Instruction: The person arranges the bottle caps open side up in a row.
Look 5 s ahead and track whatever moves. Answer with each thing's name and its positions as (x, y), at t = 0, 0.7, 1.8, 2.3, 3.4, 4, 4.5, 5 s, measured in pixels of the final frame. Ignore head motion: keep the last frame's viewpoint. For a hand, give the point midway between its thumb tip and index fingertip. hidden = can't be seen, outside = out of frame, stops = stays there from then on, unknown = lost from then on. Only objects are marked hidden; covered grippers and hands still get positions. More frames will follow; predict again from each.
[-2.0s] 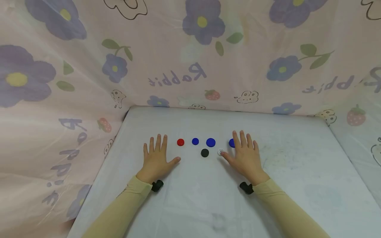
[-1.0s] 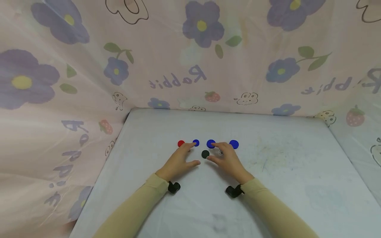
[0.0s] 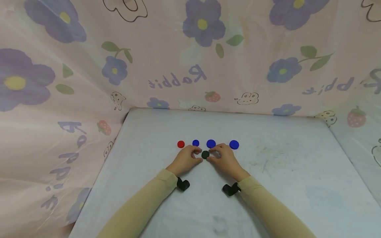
black bottle cap: (205, 155) (204, 155) (196, 158) (195, 157) (187, 163) (184, 166) stops
left hand: (204, 156) (205, 158) (196, 161) (195, 159) (187, 163) (184, 169) (184, 169) (179, 154)
right hand: (210, 156) (209, 157) (200, 158) (199, 157) (190, 165) (188, 170) (188, 170) (189, 157)

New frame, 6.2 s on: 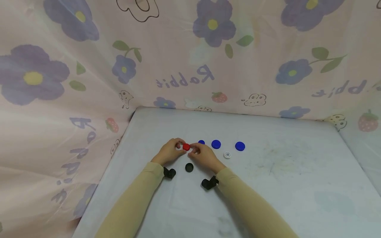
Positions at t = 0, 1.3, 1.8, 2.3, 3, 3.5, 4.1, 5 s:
red bottle cap: (186, 147) (187, 147) (199, 150) (210, 157) (208, 159) (204, 160) (200, 165) (199, 167)
left hand: (187, 149) (188, 150) (199, 152) (210, 158) (208, 160) (202, 160) (198, 169) (198, 168)
right hand: (191, 151) (190, 150) (201, 151) (214, 158) (212, 160) (207, 162) (203, 166) (202, 168)

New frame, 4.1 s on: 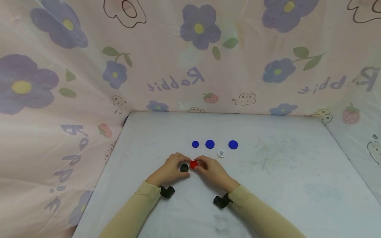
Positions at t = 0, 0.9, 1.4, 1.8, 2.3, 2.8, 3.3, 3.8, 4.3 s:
white bottle cap: (221, 154) (221, 154) (221, 154) (221, 154) (221, 154) (222, 154) (220, 157) (217, 155) (207, 155)
left hand: (192, 169) (192, 168) (203, 162) (217, 160) (221, 159) (221, 159) (221, 160) (219, 156) (208, 157)
right hand: (197, 166) (197, 168) (213, 160) (225, 157) (228, 156) (226, 157) (224, 159) (221, 156) (211, 158)

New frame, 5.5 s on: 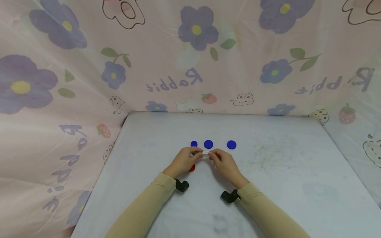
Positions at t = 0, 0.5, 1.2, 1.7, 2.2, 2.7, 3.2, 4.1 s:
white bottle cap: (205, 155) (205, 155) (203, 156) (203, 156) (199, 161) (199, 165) stops
left hand: (205, 154) (205, 154) (203, 154) (202, 156) (200, 164) (200, 168) (199, 169) (193, 148)
right hand: (211, 156) (210, 156) (208, 156) (207, 158) (203, 163) (203, 169) (203, 170) (202, 146)

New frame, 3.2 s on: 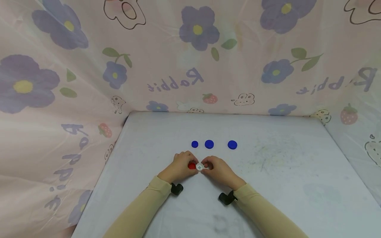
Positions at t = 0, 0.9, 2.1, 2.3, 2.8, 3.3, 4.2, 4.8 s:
small blue bottle cap: (195, 144) (195, 144) (194, 144) (194, 145) (193, 143) (194, 142) (199, 151) (200, 150)
left hand: (200, 169) (194, 147) (194, 146) (194, 146) (194, 146) (195, 144) (200, 153) (202, 152)
right hand: (203, 170) (203, 146) (198, 146) (197, 146) (197, 146) (197, 144) (203, 154) (204, 152)

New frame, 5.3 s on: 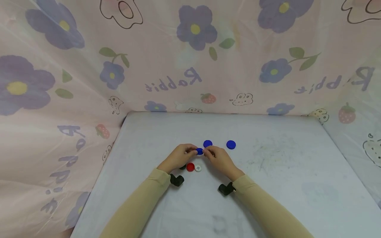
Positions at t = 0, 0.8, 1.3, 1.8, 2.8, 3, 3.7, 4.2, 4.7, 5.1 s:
small blue bottle cap: (199, 151) (200, 152) (200, 153) (201, 156) (205, 166) stops
left hand: (200, 152) (200, 152) (200, 154) (202, 155) (198, 169) (196, 169) (195, 163) (201, 145) stops
right hand: (205, 153) (204, 152) (203, 155) (203, 158) (207, 169) (207, 169) (209, 164) (213, 148) (211, 145) (210, 147)

